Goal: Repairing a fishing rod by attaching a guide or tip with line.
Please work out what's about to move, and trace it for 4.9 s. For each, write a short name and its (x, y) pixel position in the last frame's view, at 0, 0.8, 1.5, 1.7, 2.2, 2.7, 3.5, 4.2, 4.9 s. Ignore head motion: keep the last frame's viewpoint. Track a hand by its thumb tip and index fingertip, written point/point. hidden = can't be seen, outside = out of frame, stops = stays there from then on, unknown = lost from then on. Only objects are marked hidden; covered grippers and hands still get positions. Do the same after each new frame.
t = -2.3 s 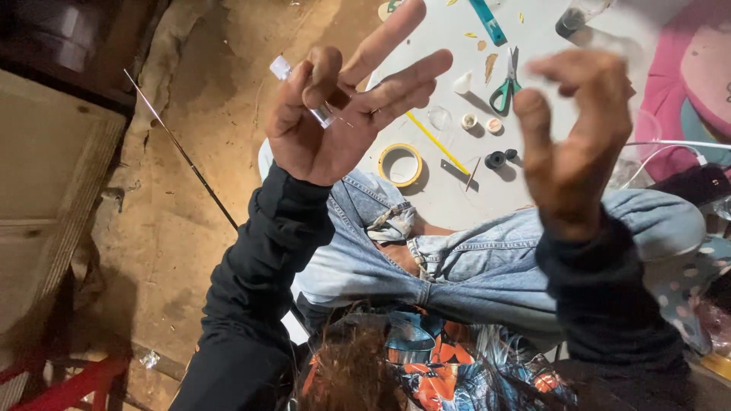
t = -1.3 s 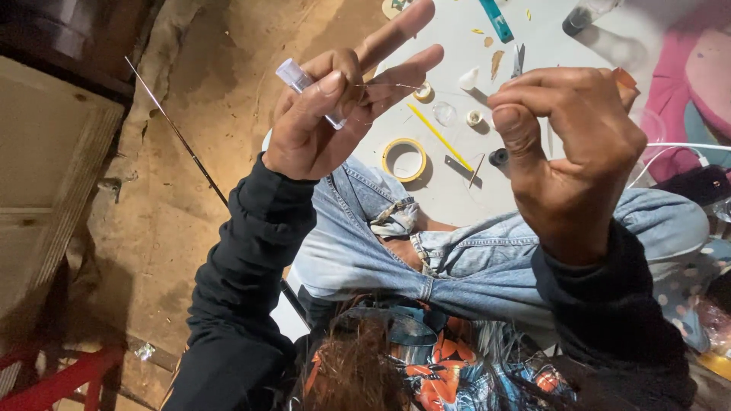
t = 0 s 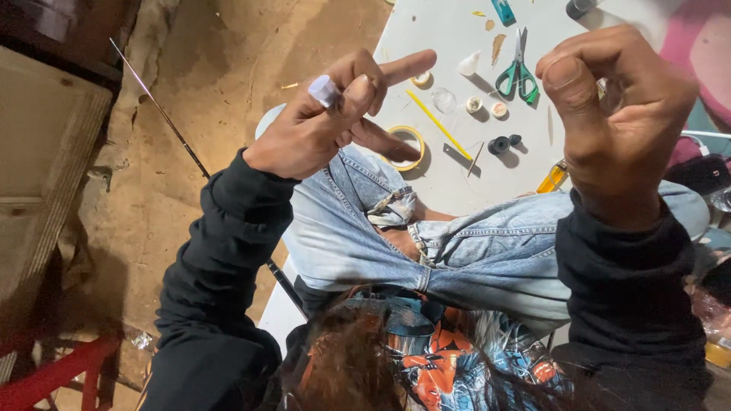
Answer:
small clear tube with lavender cap: (329, 97) (320, 91) (322, 101) (324, 102) (342, 112) (318, 103) (256, 59) (192, 46) (196, 36)
thin clear fishing line: hidden hidden hidden hidden (401, 90) (418, 127) (314, 46) (289, 39) hidden
left hand: (358, 83)/(356, 111) (334, 67)/(348, 95) (351, 80)/(349, 107) (358, 82)/(353, 109) (370, 98)/(373, 120) (343, 81)/(353, 105) (263, 26)/(285, 56) (184, 13)/(203, 55) (210, 5)/(240, 3)
right hand: (554, 68)/(555, 79) (517, 106)/(530, 86) (502, 108)/(516, 91) (508, 96)/(522, 81) (412, 119)/(393, 113) (440, 112)/(430, 118) (547, 133)/(529, 142) (559, 141)/(546, 148) (552, 142)/(544, 146)

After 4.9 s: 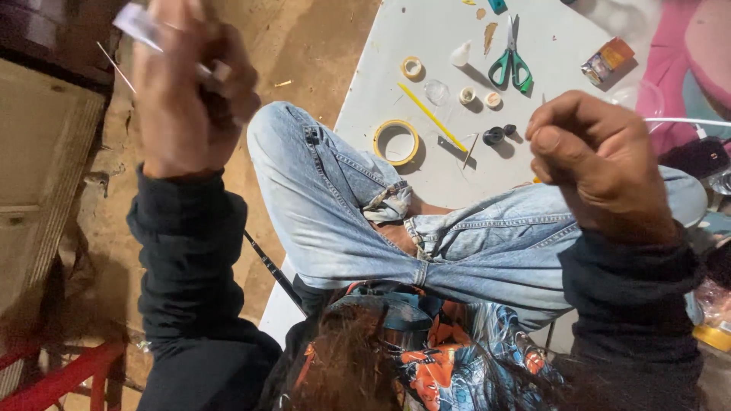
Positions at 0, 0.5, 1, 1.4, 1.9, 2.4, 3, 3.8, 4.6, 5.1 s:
small clear tube with lavender cap: (167, 46) (294, 162) (314, 149) (315, 146) (331, 149) (337, 160) (331, 160) (302, 129) (401, 110) (416, 117)
thin clear fishing line: hidden hidden (409, 131) (425, 141) (406, 145) (440, 118) (452, 107) hidden hidden (493, 112)
left hand: (178, 13)/(210, 8) (347, 186)/(348, 192) (303, 119)/(326, 158) (304, 116)/(331, 146) (322, 119)/(349, 154) (339, 146)/(357, 166) (339, 137)/(357, 167) (334, 95)/(343, 62) (476, 119)/(476, 114) (478, 129)/(491, 126)
right hand: (541, 135)/(534, 138) (542, 97)/(545, 95) (479, 136)/(478, 135) (472, 133)/(475, 123) (439, 144)/(452, 126) (463, 100)/(459, 102) (468, 92)/(461, 99) (485, 82)/(486, 90) (499, 92)/(499, 97) (512, 77)/(507, 83)

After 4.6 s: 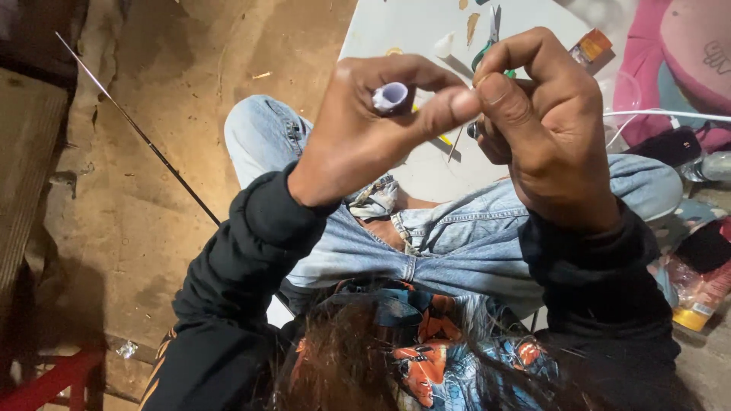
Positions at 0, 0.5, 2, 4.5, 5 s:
small clear tube with lavender cap: (391, 98) (405, 107) (246, 46) outside (112, 80)
thin clear fishing line: hidden (482, 100) hidden (125, 58) hidden
left hand: (467, 107)/(465, 102) (468, 118)/(479, 115) (287, 18)/(301, 40) outside outside/(6, 103)
right hand: (489, 80)/(488, 85) (501, 65)/(495, 71) (495, 83)/(489, 79) (647, 35)/(648, 25) (565, 78)/(572, 72)

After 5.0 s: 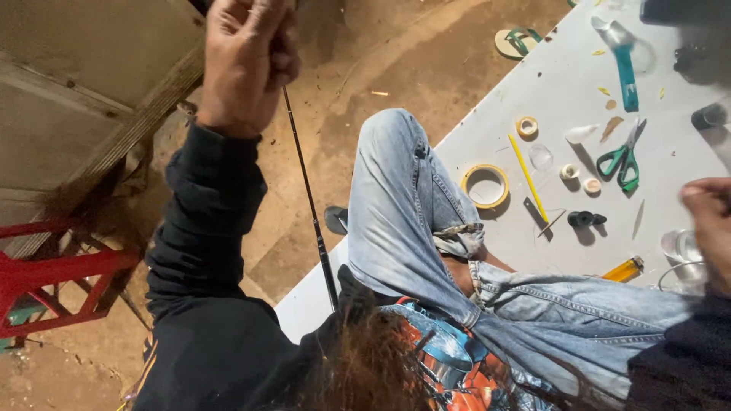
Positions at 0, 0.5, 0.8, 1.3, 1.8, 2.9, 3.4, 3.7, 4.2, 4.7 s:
small clear tube with lavender cap: (353, 42) (536, 110) (568, 107) (561, 160) (560, 170) (567, 134) (564, 131) (569, 112) (578, 110) (581, 106)
left hand: outside/(277, 25) (553, 133)/(561, 97) (572, 120)/(597, 98) (556, 138)/(557, 149) (550, 146)/(544, 155) (568, 128)/(556, 124) (564, 127)/(547, 122) (582, 126)/(553, 121) (582, 125)/(564, 121) (581, 110)/(567, 106)
right hand: (683, 207)/(693, 205) (551, 139)/(584, 61) (582, 148)/(579, 146) (582, 144)/(578, 141) (558, 160)/(574, 149) (545, 176)/(556, 174) (546, 188)/(557, 185) (603, 149)/(599, 151) (607, 155)/(604, 157) (576, 166)/(572, 165)

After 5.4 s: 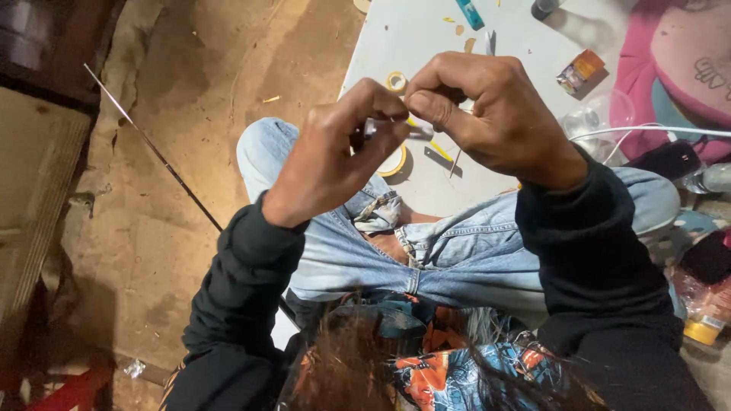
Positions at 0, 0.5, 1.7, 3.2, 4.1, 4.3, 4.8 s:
small clear tube with lavender cap: (372, 126) (397, 95) (292, 55) (106, 94) (269, 80) (281, 87) (296, 89)
thin clear fishing line: (407, 100) (404, 110) hidden hidden (330, 108) (336, 111) (382, 74)
left hand: (407, 129)/(394, 124) (387, 93)/(395, 80) (303, 59)/(322, 66) (50, 76)/(82, 84) (268, 74)/(290, 97) (282, 82)/(300, 96) (298, 81)/(317, 96)
right hand: (412, 100)/(415, 96) (407, 127)/(415, 124) (499, 105)/(490, 122) (530, 133)/(535, 134) (364, 54)/(362, 67) (417, 20)/(410, 46) (409, 53)/(407, 70)

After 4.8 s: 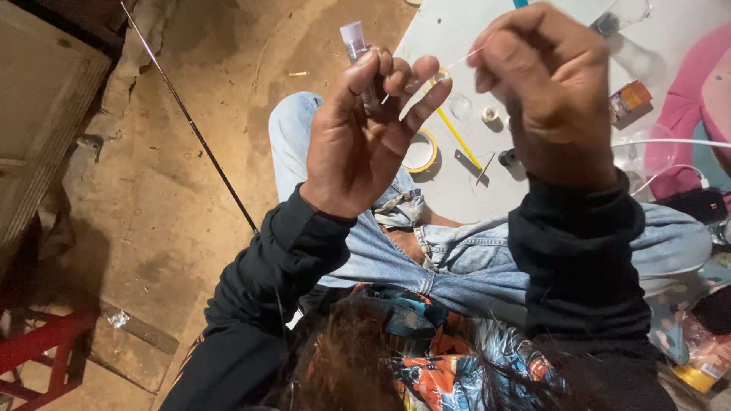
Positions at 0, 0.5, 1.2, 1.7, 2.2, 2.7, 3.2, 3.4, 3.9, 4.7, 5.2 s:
small clear tube with lavender cap: (361, 66) (363, 58) (362, 58) (361, 63) (367, 66) (364, 61) (379, 69) (386, 71) (393, 75) (395, 98) (387, 86)
thin clear fishing line: (455, 64) (446, 96) (416, 69) (395, 51) (408, 51) (392, 46) (413, 51) (416, 50) (425, 54) (430, 67) (502, 97)
left hand: (365, 59)/(382, 77) (368, 55)/(391, 79) (373, 62)/(387, 81) (367, 65)/(389, 80) (381, 72)/(398, 87) (370, 67)/(405, 70) (382, 78)/(416, 75) (389, 79)/(425, 71) (399, 87)/(434, 74) (407, 106)/(439, 82) (399, 94)/(419, 107)
right hand: (489, 46)/(479, 64) (582, 20)/(560, 50) (629, 40)/(597, 67) (598, 33)/(569, 63) (557, 47)/(531, 84) (453, 136)/(447, 96) (465, 100)/(455, 91) (470, 94)/(454, 91) (461, 86)/(447, 88) (507, 71)/(497, 84) (528, 75)/(494, 97)

